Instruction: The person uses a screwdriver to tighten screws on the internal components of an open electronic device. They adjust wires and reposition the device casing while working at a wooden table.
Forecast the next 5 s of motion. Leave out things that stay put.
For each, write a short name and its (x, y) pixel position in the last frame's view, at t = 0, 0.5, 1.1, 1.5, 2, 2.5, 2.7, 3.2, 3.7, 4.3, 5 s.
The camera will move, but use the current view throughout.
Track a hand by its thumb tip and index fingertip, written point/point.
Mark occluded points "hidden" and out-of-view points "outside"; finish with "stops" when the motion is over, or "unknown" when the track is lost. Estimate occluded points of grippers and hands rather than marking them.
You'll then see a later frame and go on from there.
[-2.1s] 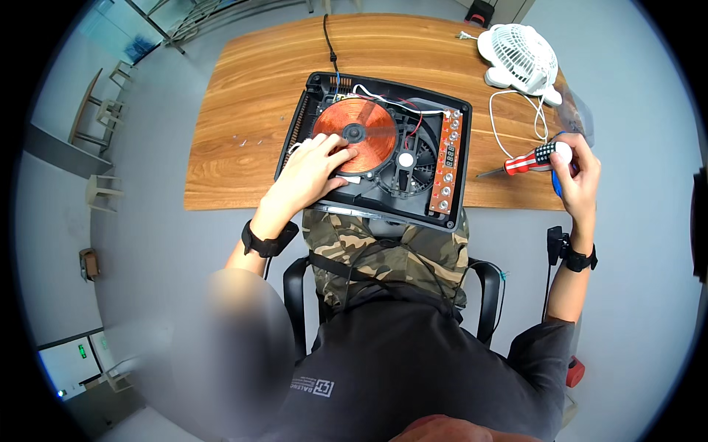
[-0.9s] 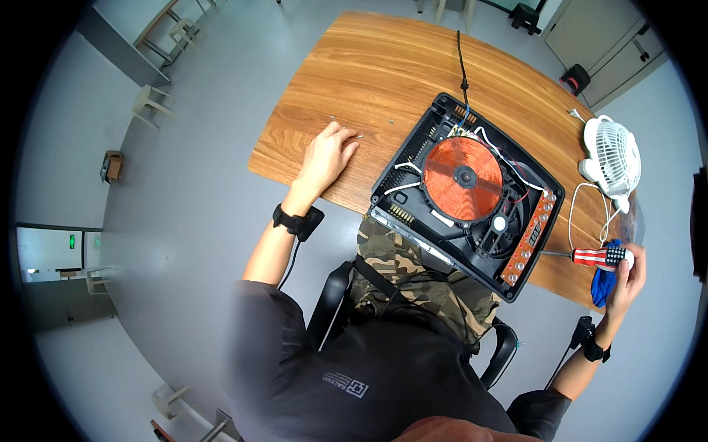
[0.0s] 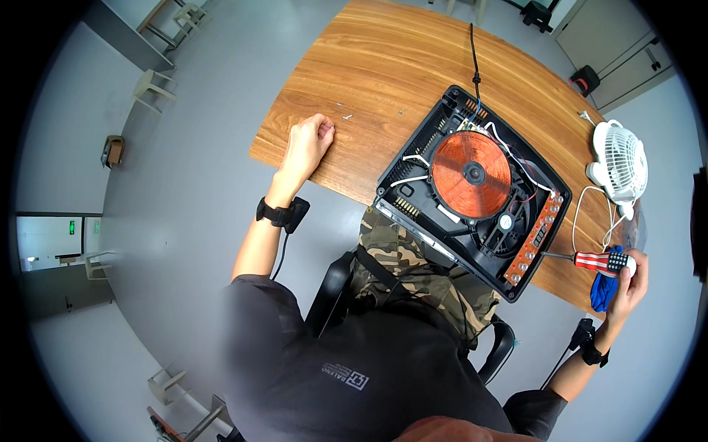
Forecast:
stars-and-stripes screwdriver: (597, 261) (596, 252) (573, 263) (565, 254) (559, 251) (553, 256) (552, 244) (550, 242) (547, 244) stops
left hand: (332, 130)/(327, 126) (375, 156)/(370, 151) (494, 244)/(499, 238) (490, 245)/(490, 238) (486, 244)/(485, 235) (483, 249)/(480, 238) (483, 246)/(476, 233) stops
right hand: (626, 265)/(626, 254) (625, 260)/(626, 244) (580, 264)/(595, 247) (567, 258)/(583, 236) (557, 258)/(574, 233) (544, 267)/(565, 241) (542, 257)/(559, 229) (541, 255)/(554, 225) (538, 258)/(548, 222) (533, 258)/(550, 224) (533, 255)/(544, 218)

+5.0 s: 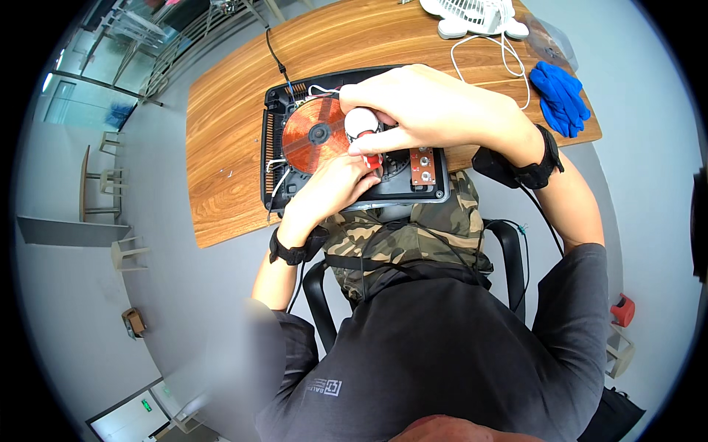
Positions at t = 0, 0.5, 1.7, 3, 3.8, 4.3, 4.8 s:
left hand: (377, 182)/(365, 175) (377, 184)/(367, 164) (377, 167)/(364, 149) (373, 168)/(361, 148) (384, 166)/(361, 152) (383, 169)/(368, 157) (388, 165)/(368, 151)
right hand: (356, 150)/(352, 114) (355, 150)/(362, 116) (359, 155)/(359, 123) (354, 162)/(345, 123) (357, 147)/(365, 115) (354, 146)/(379, 122) (383, 148)/(378, 124)

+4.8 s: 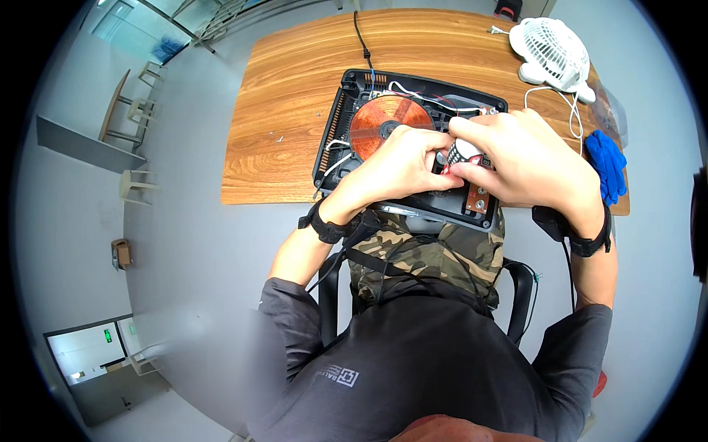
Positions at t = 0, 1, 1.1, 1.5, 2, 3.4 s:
stars-and-stripes screwdriver: (459, 154) (462, 150) (461, 148) (462, 151) (450, 158) (430, 153)
left hand: (457, 184)/(441, 164) (467, 181)/(457, 148) (466, 182)/(456, 147) (463, 178)/(451, 158) (445, 181)/(432, 162) (434, 179)/(427, 164)
right hand: (468, 168)/(470, 145) (451, 162)/(467, 140) (448, 162)/(467, 134) (454, 165)/(470, 140) (442, 172)/(454, 147) (443, 178)/(458, 145)

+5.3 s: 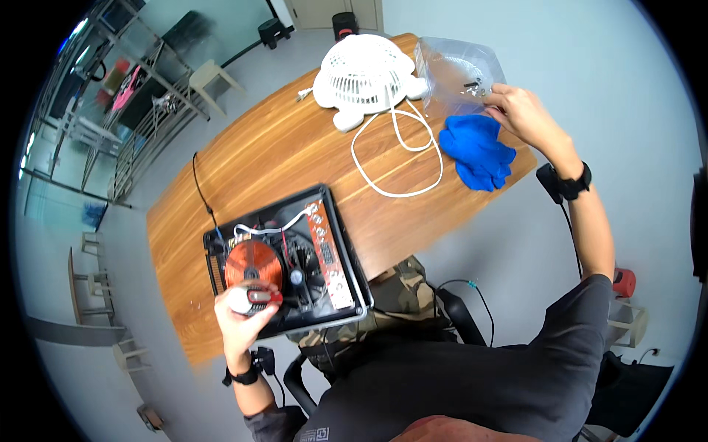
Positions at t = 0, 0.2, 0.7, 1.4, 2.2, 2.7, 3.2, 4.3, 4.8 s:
stars-and-stripes screwdriver: (257, 298) (273, 299) (313, 284) (345, 234) (284, 261) (262, 281) (264, 288) (234, 296) (225, 288)
clear plastic tray: (459, 76) (425, 153) (381, 228) (379, 221) (355, 236) stops
small metal screw: hidden hidden hidden hidden hidden hidden (345, 273) (326, 278) (304, 242)
left hand: (273, 306)/(264, 293) (296, 310)/(286, 291) (331, 298)/(325, 277) (363, 246)/(355, 227) (309, 269)/(299, 249) (284, 287)/(269, 265) (284, 293)/(270, 273) (256, 299)/(239, 286) (246, 289)/(232, 279)
right hand: (489, 110)/(485, 103) (472, 179)/(468, 172) (425, 244)/(419, 241) (413, 234)/(415, 231) (407, 232)/(404, 227) (401, 216)/(402, 214) (353, 269)/(350, 267) (332, 276)/(330, 269) (306, 240)/(307, 232)

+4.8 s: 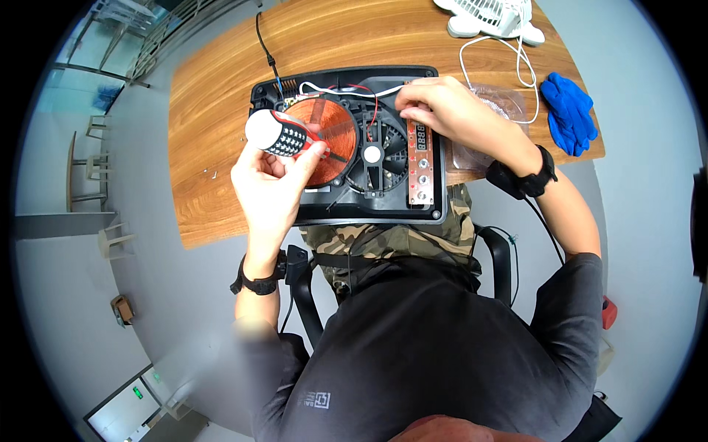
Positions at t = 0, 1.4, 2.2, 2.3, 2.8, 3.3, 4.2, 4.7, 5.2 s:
stars-and-stripes screwdriver: (288, 137) (321, 116) (329, 111) (329, 111) (359, 81) (379, 68) stops
left hand: (318, 146)/(302, 127) (341, 128)/(321, 110) (346, 127)/(324, 119) (348, 125)/(326, 117) (369, 103)/(350, 83) (387, 100)/(369, 83) (382, 100)/(369, 82) (382, 101)/(368, 83) (360, 125)/(361, 109)
right hand: (406, 115)/(407, 107) (379, 115)/(384, 111) (377, 121)/(381, 110) (376, 117)/(378, 107) (379, 86)/(352, 44) (374, 80)/(368, 45) stops

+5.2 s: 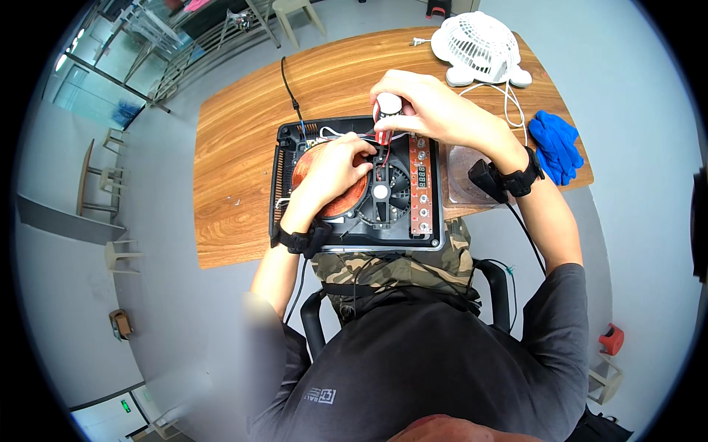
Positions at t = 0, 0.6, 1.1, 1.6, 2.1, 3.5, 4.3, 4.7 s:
left hand: (371, 165)/(372, 151) (380, 162)/(375, 156) (379, 160)/(377, 155) (380, 161)/(376, 155) (380, 159)/(377, 154) (387, 139)/(377, 122) (392, 144)/(387, 133) (398, 135)/(385, 115)
right hand: (380, 127)/(379, 102) (383, 127)/(384, 101) (385, 127)/(385, 100) (387, 126)/(387, 101) (387, 124)/(388, 100) (363, 128)/(374, 98) (376, 133)/(387, 102) (373, 124)/(383, 106)

